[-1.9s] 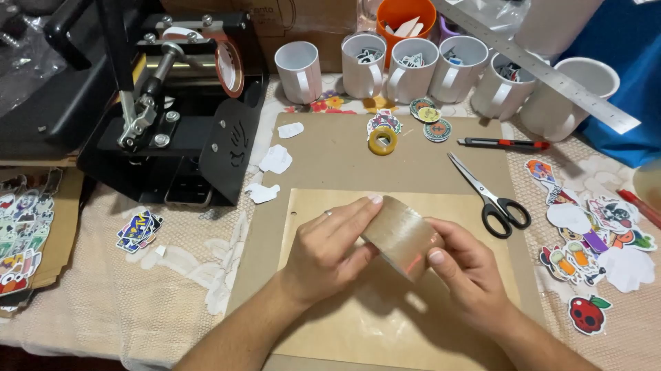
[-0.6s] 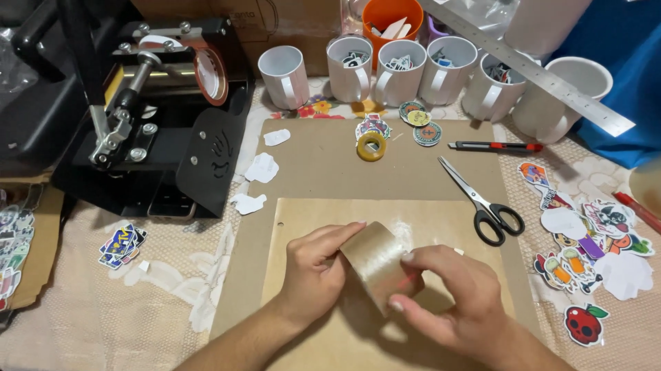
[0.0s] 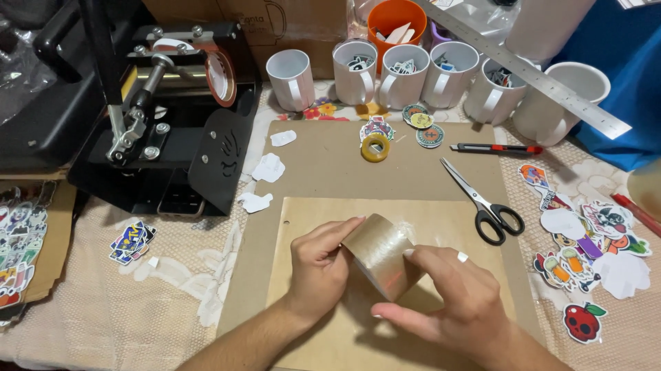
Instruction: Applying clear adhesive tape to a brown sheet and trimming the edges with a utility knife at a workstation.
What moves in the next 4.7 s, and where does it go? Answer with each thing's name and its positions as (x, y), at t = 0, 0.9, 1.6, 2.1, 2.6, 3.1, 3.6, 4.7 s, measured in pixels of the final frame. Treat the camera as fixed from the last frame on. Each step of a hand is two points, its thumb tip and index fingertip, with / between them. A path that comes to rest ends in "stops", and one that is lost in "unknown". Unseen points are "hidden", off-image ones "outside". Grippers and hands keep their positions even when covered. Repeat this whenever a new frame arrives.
wide roll of clear packing tape: (382, 258) (389, 256) (392, 256) (362, 264) (235, 319) (249, 361) (250, 353) (260, 348)
rounded white paper cutout: (268, 168) (268, 168) (268, 168) (268, 168) (268, 168) (268, 168) (268, 168) (315, 129)
left hand: (345, 241)/(364, 220) (347, 241)/(366, 219) (354, 240)/(366, 219) (348, 243)/(386, 232) (268, 287)/(274, 293) (279, 320)/(279, 327) (263, 319)/(265, 320) (269, 320)/(275, 326)
right hand: (372, 310)/(412, 259) (383, 298)/(416, 252) (386, 296)/(422, 248) (411, 269)/(395, 228) (397, 337)/(408, 277) (413, 339)/(415, 265) (300, 157)/(288, 150) (325, 151)/(330, 148)

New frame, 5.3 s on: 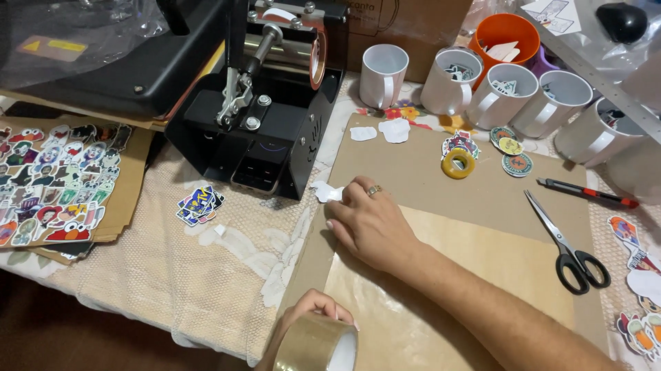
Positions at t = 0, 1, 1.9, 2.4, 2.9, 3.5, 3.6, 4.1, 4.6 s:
wide roll of clear packing tape: (318, 345) (350, 356) (358, 357) outside outside (467, 332) (482, 341) (472, 334) (481, 304)
bird-shaped white paper cutout: (326, 192) (395, 158) (427, 141) stops
black-handled scissors: (569, 249) (569, 249) (569, 249) (563, 246) (572, 216) stops
left hand: (322, 316)/(331, 322) outside/(354, 341) outside/(350, 333) (376, 331)/(393, 351) (377, 327)/(395, 339) (435, 312)/(438, 270) (447, 359)/(445, 281) outside/(482, 294) (444, 315)/(466, 254)
right hand: (330, 223)/(335, 216) (373, 181)/(396, 181) (434, 191)/(442, 167) (557, 283)/(565, 251) (573, 248)/(573, 223) outside/(532, 339) outside/(540, 334) (469, 361)/(508, 329) (478, 341)/(520, 315)

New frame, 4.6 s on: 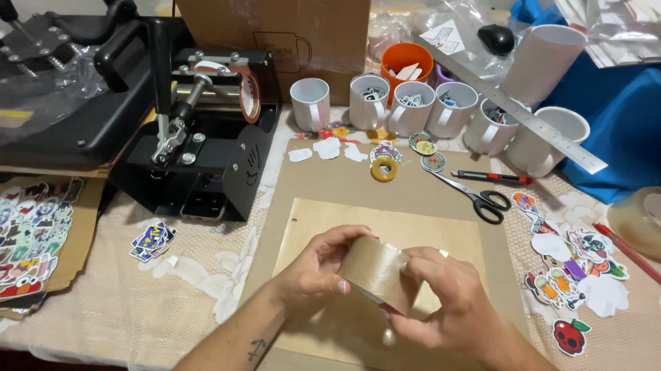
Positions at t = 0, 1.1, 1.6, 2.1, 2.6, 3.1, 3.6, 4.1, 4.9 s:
wide roll of clear packing tape: (380, 274) (374, 286) (375, 279) (362, 279) (355, 293) (369, 290) (369, 294) (367, 297) (369, 300)
left hand: (346, 287)/(370, 237) (335, 288)/(371, 248) (334, 284)/(363, 240) (357, 309)/(356, 248) (372, 330)/(372, 270) (362, 329)/(369, 254) (353, 326)/(374, 262) (362, 333)/(381, 272) (367, 338)/(381, 275)
right hand: (384, 306)/(408, 276) (375, 330)/(406, 292) (376, 316)/(411, 286) (377, 311)/(383, 276) (364, 321)/(370, 286) (387, 330)/(412, 296) (379, 344)/(404, 294) (382, 330)/(395, 300) (383, 337)/(401, 314)

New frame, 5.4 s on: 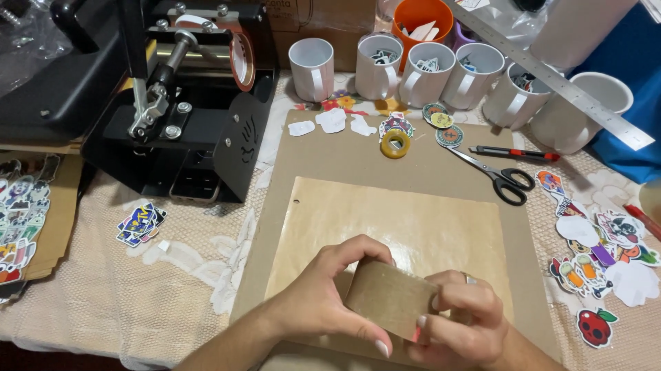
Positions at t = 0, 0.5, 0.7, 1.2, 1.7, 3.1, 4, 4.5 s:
wide roll of clear packing tape: (390, 299) (391, 292) (393, 289) (392, 287) (392, 287) (381, 295) (384, 305) (394, 315)
left hand: (388, 350)/(387, 275) (384, 333)/(389, 261) (384, 333)/(389, 262) (385, 331)/(387, 261) (384, 328)/(385, 259) (389, 279)/(386, 255) (388, 264)/(386, 274) (391, 278)/(398, 278)
right hand: (412, 330)/(425, 323) (407, 319)/(420, 321) (408, 315)/(412, 316) (410, 319)/(405, 320) (417, 318)/(417, 325) (403, 304)/(448, 305) (406, 286)/(431, 278) (443, 316)/(438, 307)

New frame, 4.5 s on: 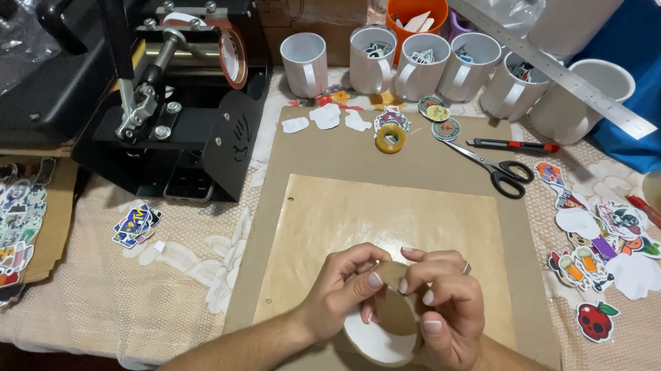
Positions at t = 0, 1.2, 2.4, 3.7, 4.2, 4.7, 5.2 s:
wide roll of clear packing tape: (385, 312) (385, 313) (387, 250) (421, 221) (409, 231) (403, 233) (405, 228)
left hand: (383, 275)/(392, 275) (386, 277)/(394, 277) (347, 256)/(351, 201) (338, 237)/(342, 233) (356, 228)/(363, 217) (350, 233)/(353, 235) (351, 233)/(356, 236)
right hand: (434, 313)/(429, 304) (437, 311)/(428, 302) (399, 293)/(400, 274) (392, 248)/(403, 249) (378, 260)/(389, 259) (375, 264)/(401, 274) (384, 261)/(405, 256)

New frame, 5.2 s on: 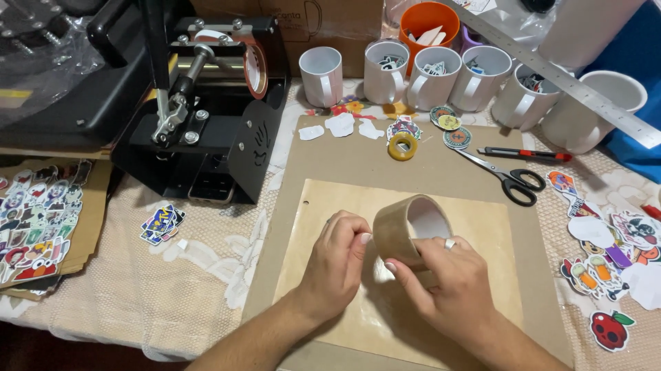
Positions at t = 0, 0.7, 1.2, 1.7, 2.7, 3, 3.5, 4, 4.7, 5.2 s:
wide roll of clear packing tape: (413, 232) (416, 241) (411, 235) (412, 246) (399, 262) (409, 265) (460, 258) (555, 290) (598, 303) (628, 309)
left hand: (361, 235)/(366, 238) (372, 229)/(373, 234) (362, 240)/(366, 249) (383, 248)/(376, 240) (364, 224)/(364, 221) (358, 230)/(354, 221) (323, 209)/(321, 209) (279, 206)/(277, 202) (298, 216)/(297, 213) (283, 213)/(281, 211)
right hand: (393, 263)/(413, 259) (383, 266)/(395, 266) (384, 265)/(410, 273) (395, 259)/(407, 226) (389, 305)/(394, 217) (414, 309)/(412, 228) (464, 303)/(469, 222) (582, 327)/(592, 258) (624, 347)/(660, 279) (632, 333)/(608, 273)

